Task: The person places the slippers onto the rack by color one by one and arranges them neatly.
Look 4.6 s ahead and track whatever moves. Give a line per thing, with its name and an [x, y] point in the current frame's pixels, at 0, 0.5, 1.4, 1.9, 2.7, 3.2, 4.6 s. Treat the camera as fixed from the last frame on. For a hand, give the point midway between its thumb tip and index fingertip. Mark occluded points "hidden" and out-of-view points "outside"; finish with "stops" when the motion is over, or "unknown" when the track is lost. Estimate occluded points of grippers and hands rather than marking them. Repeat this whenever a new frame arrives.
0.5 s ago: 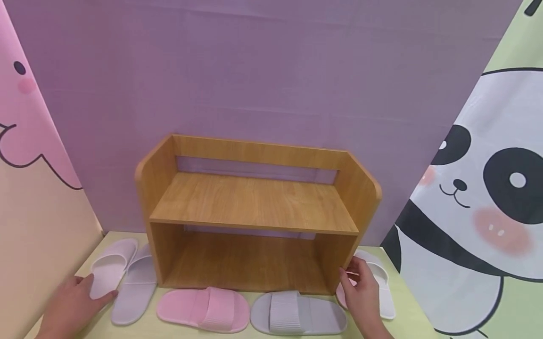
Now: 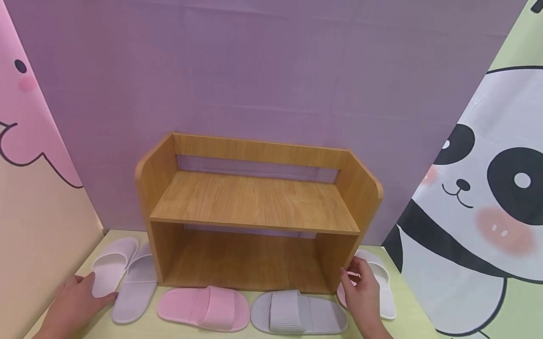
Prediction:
white slipper: [112, 267] [111, 268] [111, 249] [113, 236] [111, 219] [110, 208] [105, 181]
left hand: [122, 279] [121, 281] [119, 263] [123, 253] [123, 238] [123, 230] [120, 209]

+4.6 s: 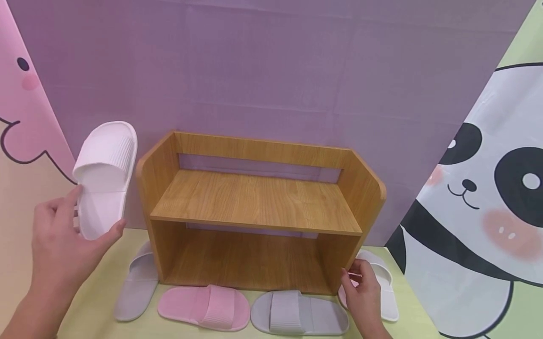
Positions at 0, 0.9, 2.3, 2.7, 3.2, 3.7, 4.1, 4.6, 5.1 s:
white slipper: [104, 179] [139, 172] [192, 186] [197, 188] [197, 189] [196, 192] [195, 193] [194, 194] [191, 196]
left hand: [120, 207] [148, 201] [196, 204] [203, 206] [203, 205] [204, 206] [204, 205] [202, 203] [196, 207]

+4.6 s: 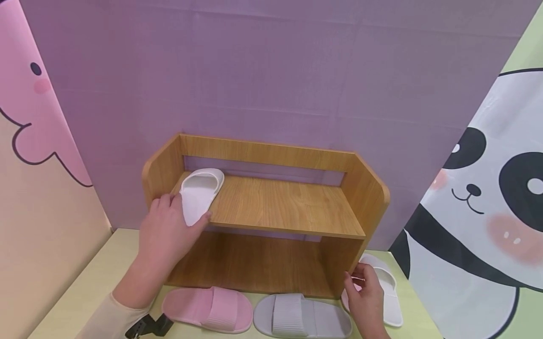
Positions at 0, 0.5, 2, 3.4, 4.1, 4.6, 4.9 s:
left hand: [206, 205] [200, 208] [173, 240] [177, 246] stops
right hand: [356, 267] [356, 266] [355, 267] [355, 268] [384, 276] [388, 290] [388, 294]

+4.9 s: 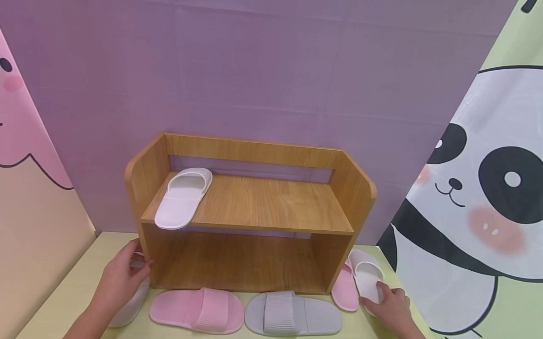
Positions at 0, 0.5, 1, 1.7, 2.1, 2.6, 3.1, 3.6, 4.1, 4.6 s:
white slipper: [368, 279] [368, 278] [370, 275] [376, 256] [378, 249] [383, 237] [390, 224] [399, 214] [404, 207] [382, 202]
right hand: [376, 288] [376, 289] [380, 285] [382, 270] [383, 263] [386, 253] [394, 243] [402, 235] [404, 231] [387, 228]

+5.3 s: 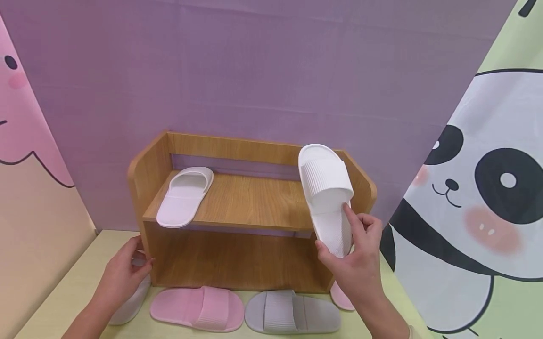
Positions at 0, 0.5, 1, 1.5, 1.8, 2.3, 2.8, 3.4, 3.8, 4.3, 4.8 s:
white slipper: [327, 199] [287, 198] [255, 194] [244, 192] [240, 193] [237, 193] [236, 193] [235, 195] [229, 198] stops
right hand: [338, 223] [304, 217] [274, 211] [262, 205] [258, 203] [253, 202] [251, 207] [245, 214] [239, 223] stops

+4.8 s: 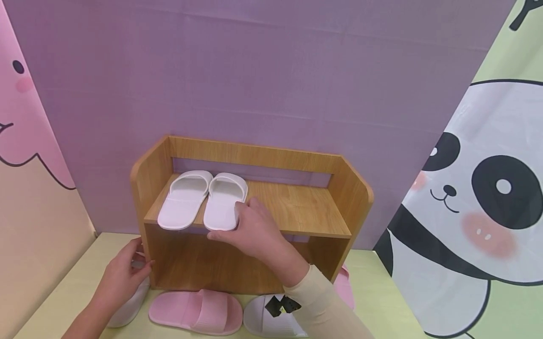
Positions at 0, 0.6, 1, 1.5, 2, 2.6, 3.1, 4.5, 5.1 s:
right hand: [234, 226] [238, 222] [244, 222] [255, 226] [273, 236] [306, 254] [327, 269] [351, 280] [344, 284]

